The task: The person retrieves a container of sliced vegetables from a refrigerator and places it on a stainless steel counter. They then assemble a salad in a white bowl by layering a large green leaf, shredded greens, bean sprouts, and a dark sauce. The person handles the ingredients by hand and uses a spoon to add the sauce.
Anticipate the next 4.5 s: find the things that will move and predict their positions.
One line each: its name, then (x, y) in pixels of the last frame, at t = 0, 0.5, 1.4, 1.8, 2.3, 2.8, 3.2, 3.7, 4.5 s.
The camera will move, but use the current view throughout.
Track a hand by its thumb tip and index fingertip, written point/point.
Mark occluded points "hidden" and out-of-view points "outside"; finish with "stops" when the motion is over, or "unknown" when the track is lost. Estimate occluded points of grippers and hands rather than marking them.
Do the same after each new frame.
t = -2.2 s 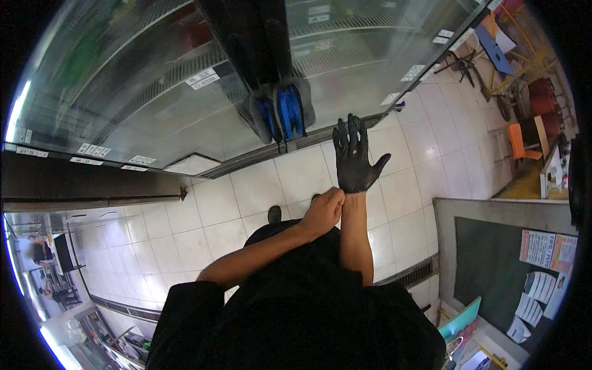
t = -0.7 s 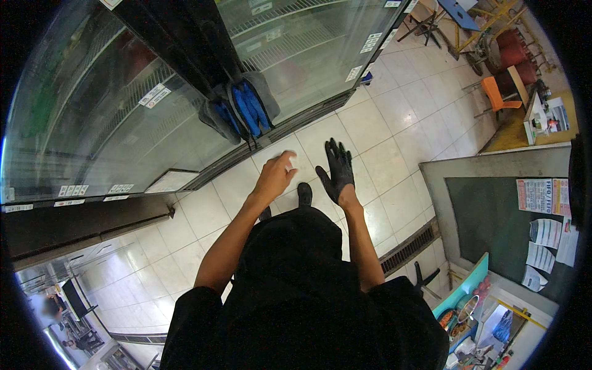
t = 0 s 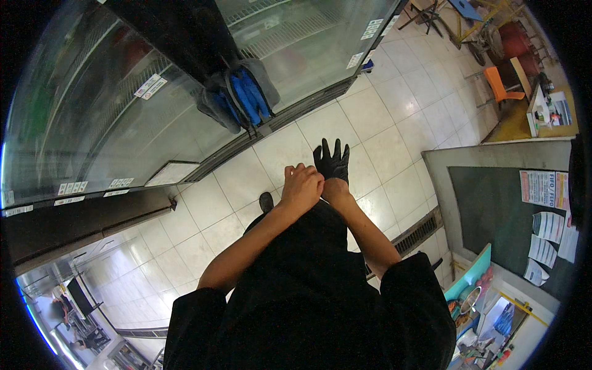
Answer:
left hand: (321, 182)/(318, 181) (313, 195)/(312, 193) (312, 191)/(308, 191) (316, 189)/(319, 183) (302, 158)/(297, 148) (287, 137)/(283, 133) (305, 132)/(295, 137) (323, 148)/(322, 141) (316, 147)/(317, 135)
right hand: (320, 177)/(324, 167) (308, 196)/(312, 177) (307, 196)/(309, 190) (306, 186)/(312, 174) (307, 124)/(318, 117) (296, 91)/(301, 83) (329, 77)/(312, 66) unknown

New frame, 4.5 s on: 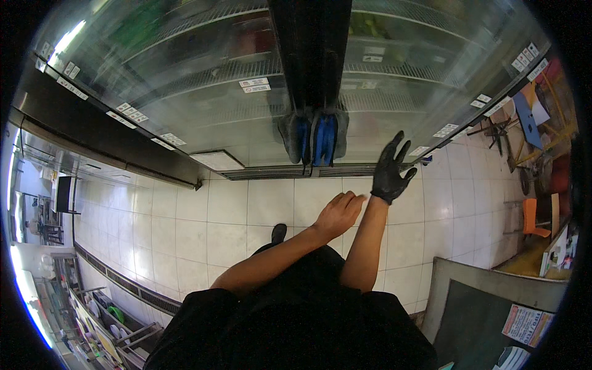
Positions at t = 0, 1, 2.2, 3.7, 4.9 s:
left-hinged glass refrigerator door: (180, 69) (178, 63) (84, 179) (158, 27) (107, 238)
right-hinged glass refrigerator door: (416, 79) (432, 35) (450, 72) (536, 149) hidden
steel pan of sliced vegetables: hidden hidden hidden (425, 52) (138, 304)
left hand: (358, 211)/(364, 203) (303, 131)/(289, 132) (215, 278)/(212, 271) (303, 183)/(294, 182) (143, 317)/(142, 313)
right hand: (421, 169)/(412, 143) (328, 145)/(332, 140) (350, 179)/(351, 175) (458, 86)/(457, 78) (145, 302)/(138, 297)

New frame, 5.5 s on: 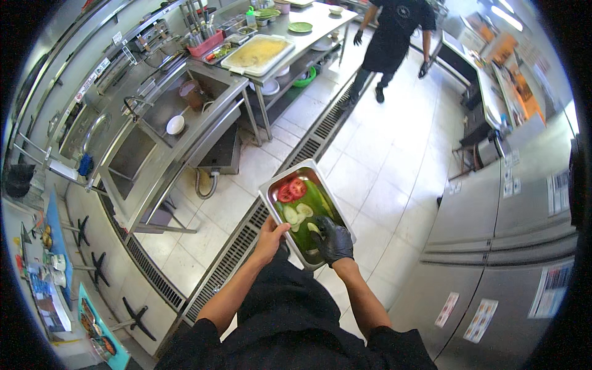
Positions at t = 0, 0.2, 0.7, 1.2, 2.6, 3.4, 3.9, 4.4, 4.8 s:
steel pan of sliced vegetables: (306, 213) (299, 158) (297, 89) (294, 67) (276, 52) (280, 44) stops
cucumber slices: (314, 228) (306, 171) (305, 106) (291, 64) (296, 33) stops
cucumber slices: (291, 216) (291, 216) (291, 216) (291, 216) (291, 216) (291, 216) (291, 216) (288, 39) (297, 35)
left hand: (288, 225)/(286, 214) (283, 168)/(282, 162) (286, 92)/(284, 92) (288, 70)/(283, 71) (271, 52)/(268, 56) (277, 44)/(274, 49) stops
right hand: (312, 233)/(316, 221) (307, 174)/(313, 161) (303, 111)/(306, 102) (292, 65)/(292, 64) (298, 32)/(296, 32) (300, 37)/(301, 37) (293, 27)/(292, 26) (289, 41)/(286, 41) (301, 37)/(300, 38)

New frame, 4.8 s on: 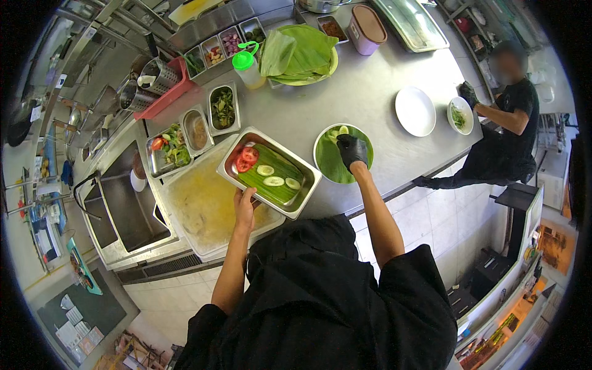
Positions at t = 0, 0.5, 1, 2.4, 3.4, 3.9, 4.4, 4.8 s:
steel pan of sliced vegetables: (269, 172) (268, 168) (265, 167) (282, 168) (264, 177) (270, 174) (309, 146) (303, 142)
white plate lined with banana leaf: (343, 154) (343, 154) (342, 152) (339, 153) (339, 151) (355, 169) (393, 229) (424, 235)
tomato slice: (250, 154) (250, 154) (250, 154) (331, 129) (393, 134) stops
left hand: (253, 188)/(252, 180) (251, 185)/(250, 177) (247, 183)/(247, 177) (267, 183)/(266, 175) (248, 190)/(246, 180) (254, 178)/(255, 170) (283, 145)/(286, 144) (268, 131)/(258, 131)
right hand: (338, 143)/(338, 139) (359, 145)/(365, 140) (359, 170)/(366, 169) (335, 131)/(332, 131) (361, 157)/(368, 152) (373, 186)/(374, 181) (395, 248)/(395, 243) (419, 251)/(418, 247)

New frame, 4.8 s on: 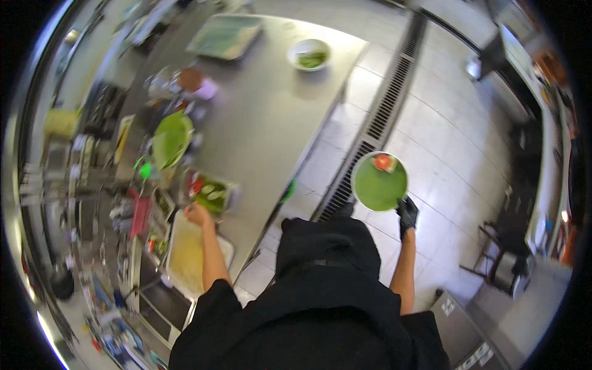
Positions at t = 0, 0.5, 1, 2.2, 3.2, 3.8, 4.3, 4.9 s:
white plate lined with banana leaf: (379, 181) (391, 121) (301, 135) (246, 156) stops
white-handled kitchen knife: hidden hidden hidden (144, 200) (136, 197) (130, 184) (224, 238) (215, 240)
left hand: (192, 202)/(189, 205) (323, 126)/(316, 119) (288, 226)/(279, 226) (196, 266)/(195, 265) (188, 272)/(190, 269) (198, 262)/(193, 260) (200, 256)/(191, 246) (199, 254)/(191, 244)
right hand: (396, 198)/(396, 193) (413, 135)/(412, 132) (329, 127)/(325, 124) (154, 141)/(153, 137) (125, 212)/(123, 205) (125, 202)/(129, 199) (227, 241)/(226, 233) (212, 243)/(212, 236)

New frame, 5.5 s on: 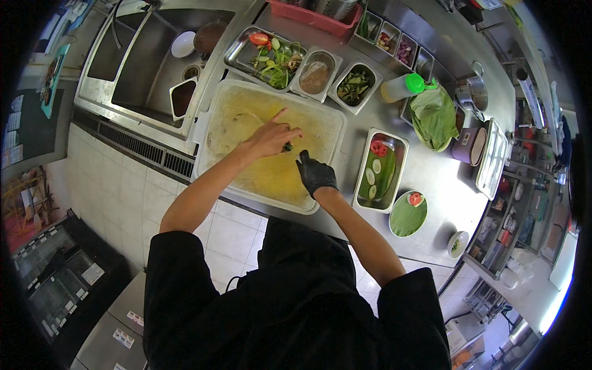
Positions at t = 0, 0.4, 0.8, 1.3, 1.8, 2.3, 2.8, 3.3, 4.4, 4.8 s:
white plate lined with banana leaf: (408, 214) (408, 214) (408, 214) (408, 214) (408, 214) (399, 205) (432, 256) (445, 307) (431, 340) (428, 336)
small green lime: (288, 146) (285, 154) (291, 142) (284, 150) (413, 205) (321, 112) (321, 112) (321, 112) (321, 112) hidden
white-handled kitchen knife: (296, 153) (282, 138) (286, 117) (300, 123) (300, 123) (300, 123) hidden hidden hidden hidden
left hand: (286, 148)/(301, 136) (286, 155)/(295, 134) (287, 163)/(279, 139) (278, 157)/(270, 139) (361, 238)/(367, 226) (366, 244)/(366, 233) (404, 289)/(404, 279) (447, 302)/(447, 295) (453, 286)/(454, 283) (456, 314)/(456, 314)
right hand: (297, 162)/(304, 156) (296, 156)/(303, 150) (308, 134)/(312, 124) (288, 148)/(288, 142) (403, 199)/(412, 193) (403, 213)/(402, 208) (428, 265)/(427, 258) (437, 318)/(436, 315) (427, 338)/(428, 338) (426, 335)/(425, 333)

